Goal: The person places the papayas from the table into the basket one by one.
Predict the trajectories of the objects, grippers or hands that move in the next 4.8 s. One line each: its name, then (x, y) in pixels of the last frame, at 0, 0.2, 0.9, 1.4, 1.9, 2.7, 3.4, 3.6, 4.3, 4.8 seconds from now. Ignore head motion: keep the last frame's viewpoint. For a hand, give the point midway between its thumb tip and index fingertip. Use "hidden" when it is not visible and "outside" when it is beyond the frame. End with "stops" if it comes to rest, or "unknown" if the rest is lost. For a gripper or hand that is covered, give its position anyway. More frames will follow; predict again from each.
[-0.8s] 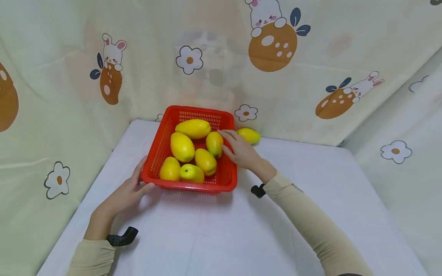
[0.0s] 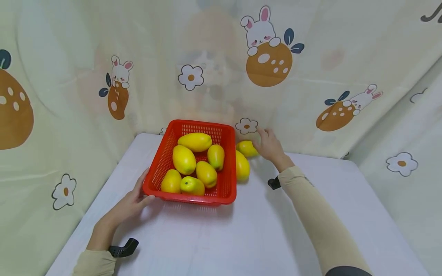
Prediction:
small yellow-green papaya: (248, 149) (248, 149) (247, 148) (247, 148) (252, 150) (266, 152) (276, 153) (273, 153) (251, 147) (232, 151)
left hand: (162, 182) (162, 182) (162, 183) (162, 183) (162, 181) (164, 177) (166, 175) stops
right hand: (262, 135) (261, 137) (255, 144) (255, 147) (259, 149) (274, 152) (283, 154) (280, 153) (258, 148) (240, 152)

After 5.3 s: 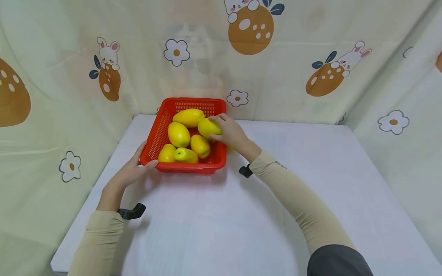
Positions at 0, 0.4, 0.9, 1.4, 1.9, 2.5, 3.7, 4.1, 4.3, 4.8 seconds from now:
small yellow-green papaya: (209, 128) (203, 129) (198, 127) (197, 130) stops
large yellow papaya: (232, 136) (232, 136) (232, 136) (232, 136) (232, 136) (231, 134) (228, 110) (210, 122) (209, 123) (207, 124)
right hand: (216, 128) (211, 130) (208, 129) (208, 128) (221, 113) (236, 129) (236, 111) (220, 122) (217, 123) (213, 126)

